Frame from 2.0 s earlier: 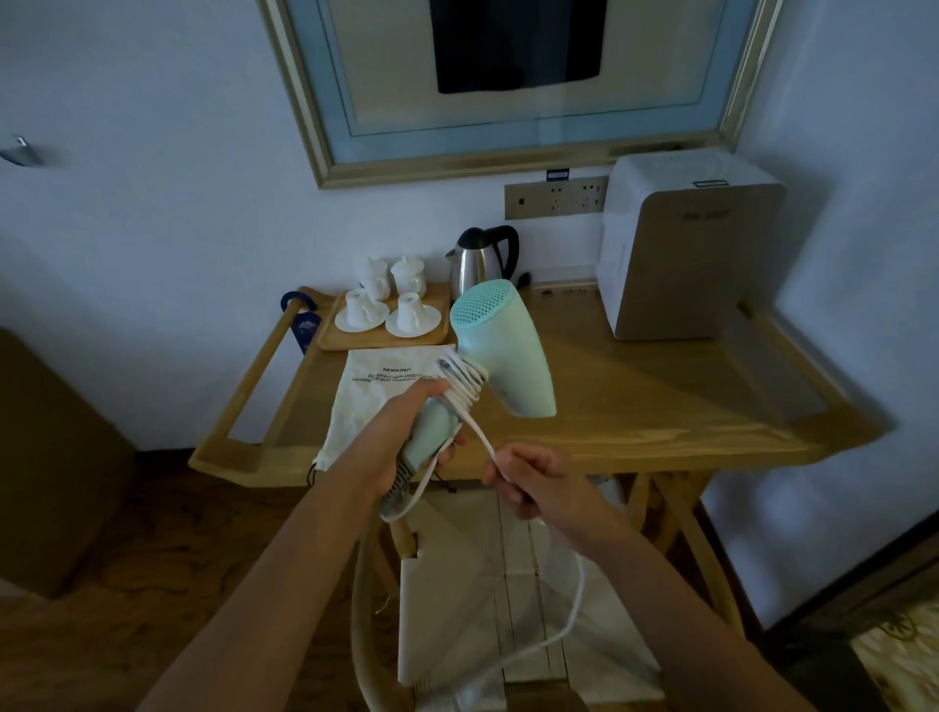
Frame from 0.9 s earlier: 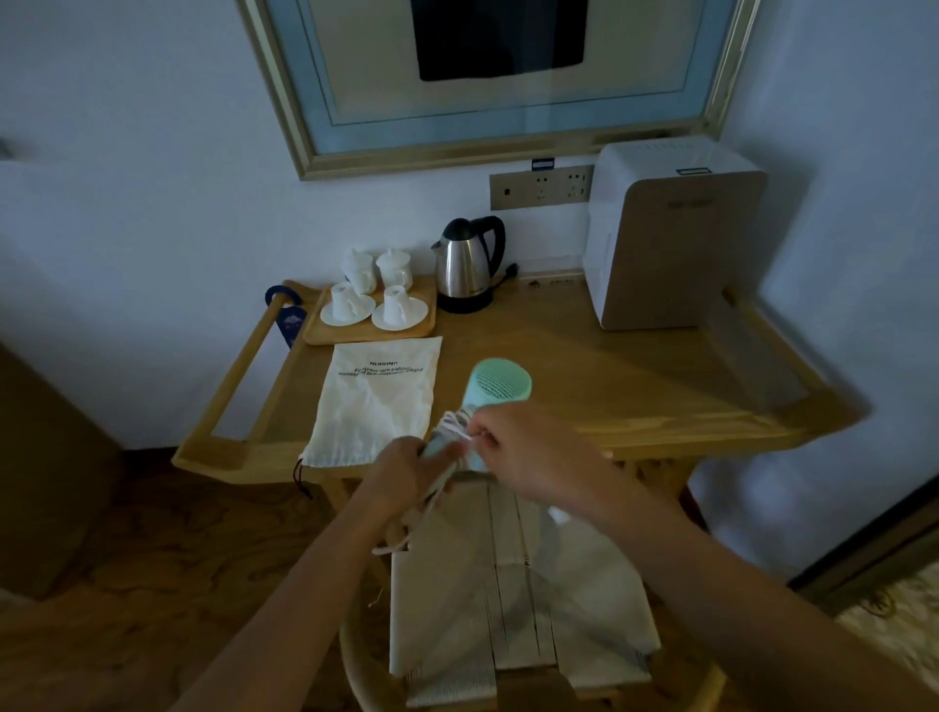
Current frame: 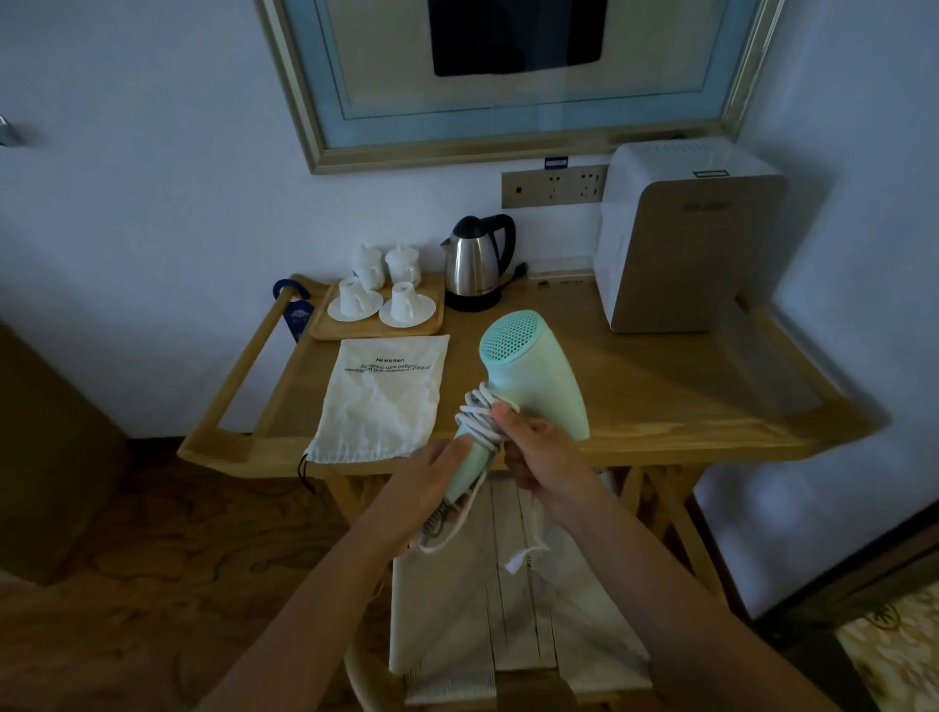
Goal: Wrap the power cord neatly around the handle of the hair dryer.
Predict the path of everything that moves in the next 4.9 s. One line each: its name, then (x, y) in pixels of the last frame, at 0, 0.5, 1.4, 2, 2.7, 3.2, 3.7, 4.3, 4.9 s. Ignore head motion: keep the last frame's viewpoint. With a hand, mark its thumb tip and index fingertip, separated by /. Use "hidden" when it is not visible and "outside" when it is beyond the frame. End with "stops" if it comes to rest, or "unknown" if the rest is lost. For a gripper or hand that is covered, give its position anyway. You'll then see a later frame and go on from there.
mint green hair dryer with white cord: (509, 391) (470, 365) (507, 474) (479, 409) (505, 430) (541, 498) (493, 400) (476, 399) (472, 395)
left hand: (467, 433)/(481, 457) (430, 394)/(456, 443) (482, 481)/(448, 487) (435, 437)/(445, 476) (431, 453)/(442, 485) (504, 498)/(486, 517) (462, 435)/(484, 468) (457, 442)/(489, 470) (453, 444)/(491, 469)
right hand: (491, 406)/(491, 436) (497, 489)/(477, 505) (473, 428)/(474, 436) (492, 473)/(486, 482) (526, 507)/(520, 514) (469, 440)/(474, 446) (499, 471)/(501, 470) (477, 512)/(474, 513) (476, 500)/(475, 506)

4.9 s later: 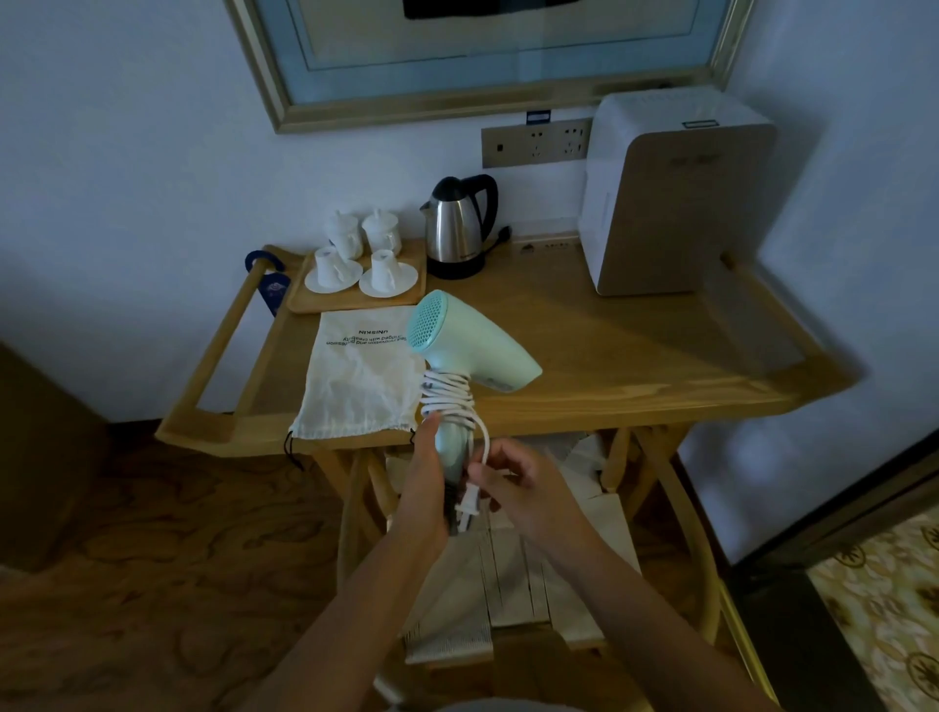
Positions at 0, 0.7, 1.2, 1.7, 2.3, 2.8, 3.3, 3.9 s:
mint green hair dryer with white cord: (459, 363) (474, 362) (538, 376) (497, 383) (493, 387) (492, 408) (478, 387) (465, 390)
left hand: (441, 414)/(481, 437) (453, 415)/(472, 423) (516, 437)/(504, 436) (481, 435)/(484, 435) (473, 444)/(481, 441) (474, 462)/(477, 462) (462, 447)/(473, 449) (444, 435)/(461, 444)
right hand: (467, 469)/(466, 475) (479, 468)/(482, 463) (492, 483)/(492, 453) (472, 515)/(475, 498) (481, 511)/(490, 494) (479, 517)/(477, 493) (472, 539)/(467, 521) (499, 496)/(493, 462)

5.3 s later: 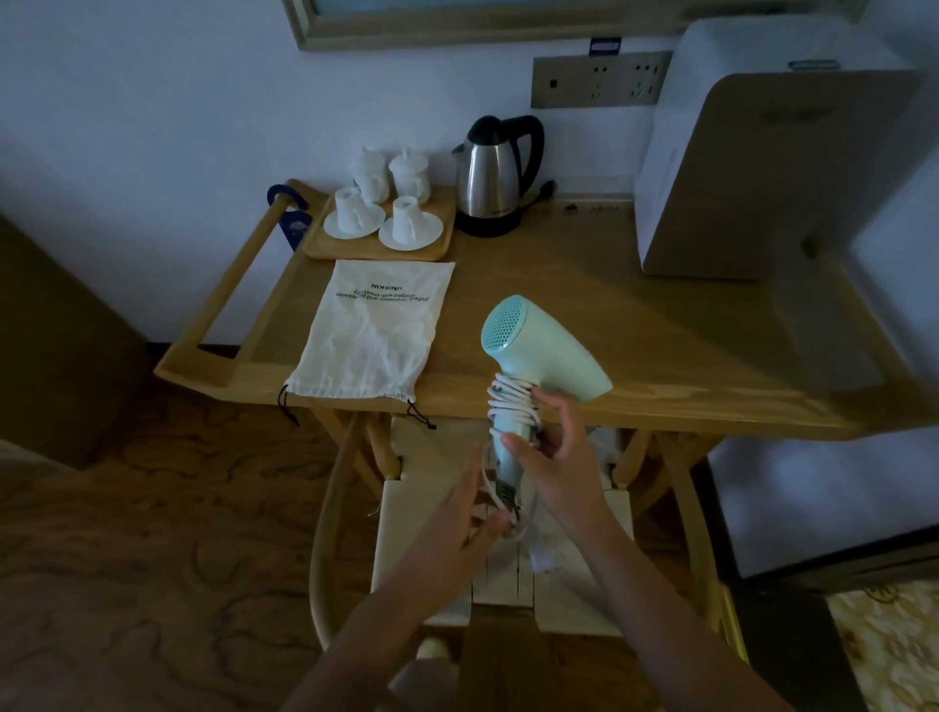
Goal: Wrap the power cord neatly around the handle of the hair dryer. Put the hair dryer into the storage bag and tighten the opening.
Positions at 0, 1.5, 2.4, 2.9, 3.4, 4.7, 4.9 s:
mint green hair dryer with white cord: (528, 367) (577, 348) (474, 433) (509, 380) (503, 394) hidden hidden
white drawstring storage bag: (374, 329) (495, 326) (509, 324) (505, 321) stops
left hand: (513, 505)/(498, 438) (540, 368)/(530, 341) (462, 364)/(468, 356) (446, 364)/(466, 352) (483, 402)/(481, 356) (502, 409)/(507, 362) (510, 394)/(504, 374)
right hand: (498, 435)/(525, 393) (569, 396)/(576, 371) (504, 472)/(488, 433) (516, 403)/(522, 375) (487, 422)/(517, 375) (552, 374)/(559, 343) (553, 385)/(555, 378)

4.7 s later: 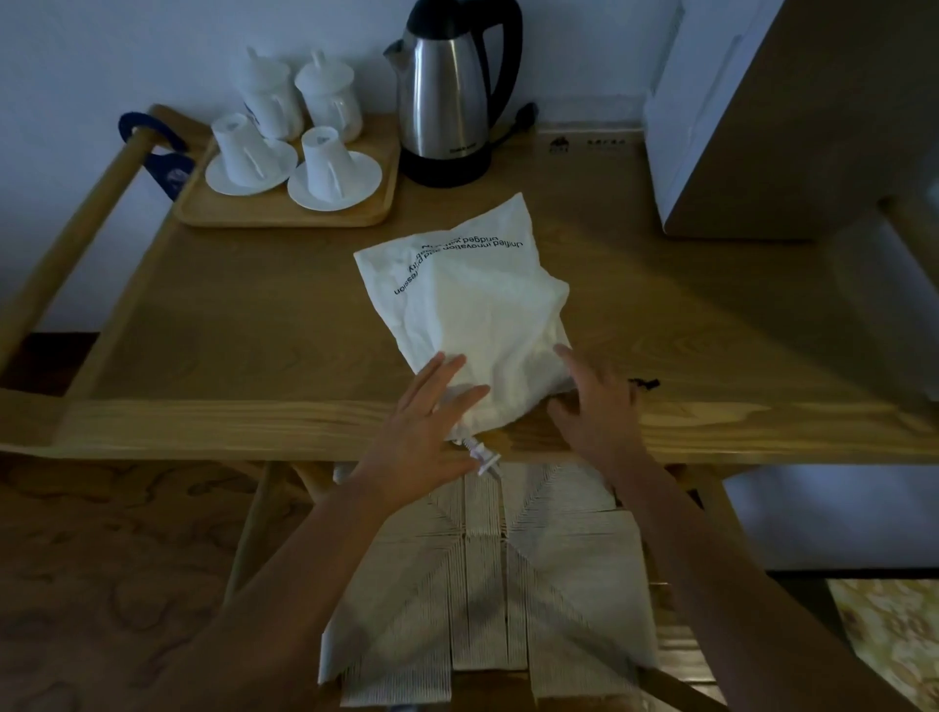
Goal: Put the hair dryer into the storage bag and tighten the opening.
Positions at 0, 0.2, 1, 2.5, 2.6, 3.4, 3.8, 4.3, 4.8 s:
white drawstring storage bag: (472, 316) (480, 313) (529, 329) (529, 348) (528, 346) (521, 337) (521, 344) (522, 348) (524, 369)
left hand: (481, 460)/(484, 387) (491, 439)/(480, 402) (481, 395)/(452, 352) (454, 445)/(467, 434) (456, 438)/(468, 436) (457, 452)/(466, 443) (442, 474)/(453, 456) (433, 475)/(443, 475) (412, 474)/(422, 493)
right hand: (551, 397)/(558, 350) (552, 412)/(553, 400) (569, 426)/(569, 436) (486, 469)/(495, 467) (503, 446)/(511, 449) (543, 416)/(544, 396) (548, 460)/(595, 432) (565, 463)/(559, 481) (620, 493)/(611, 512)

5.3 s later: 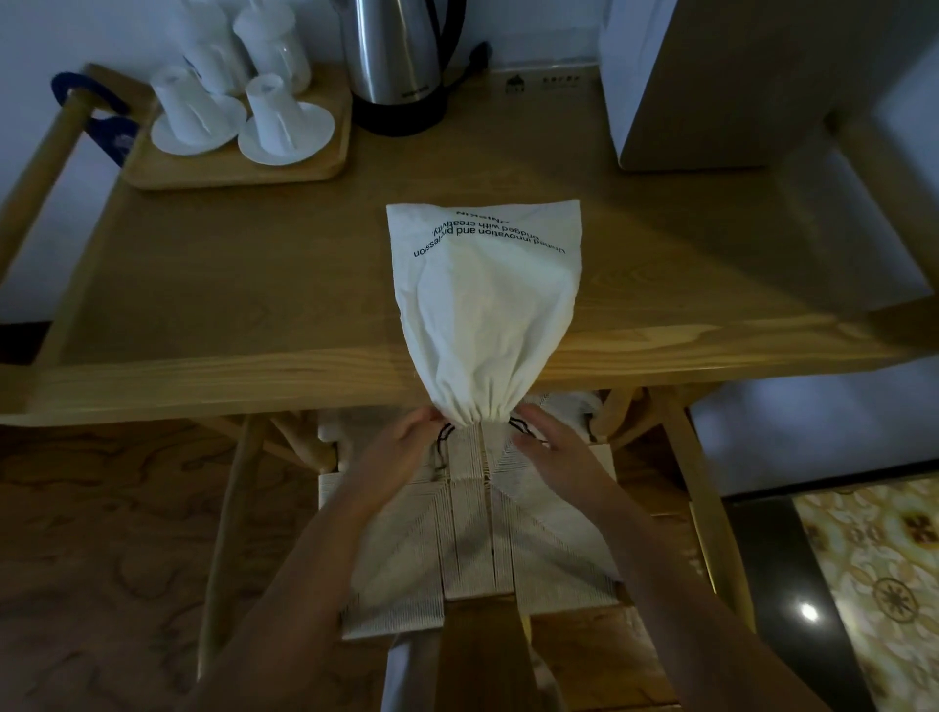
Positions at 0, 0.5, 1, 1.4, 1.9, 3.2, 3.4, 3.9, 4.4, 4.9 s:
white drawstring storage bag: (484, 304) (487, 305) (487, 302) (482, 291) (479, 286) (554, 287) (560, 284) (747, 213) (752, 244) (750, 246)
left hand: (437, 412)/(457, 405) (424, 417)/(432, 436) (321, 401)/(334, 406) (408, 265)/(421, 263) (452, 227)/(472, 197) (438, 309)/(419, 273) (458, 302)/(436, 263) (477, 304)/(452, 264) stops
right hand: (507, 430)/(499, 400) (527, 411)/(528, 436) (600, 401)/(609, 407) (570, 241)/(559, 235) (499, 201)/(478, 204) (519, 332)/(523, 279) (543, 327)/(538, 279) (703, 257)/(723, 195) (715, 276)/(729, 223) (696, 285)/(713, 231)

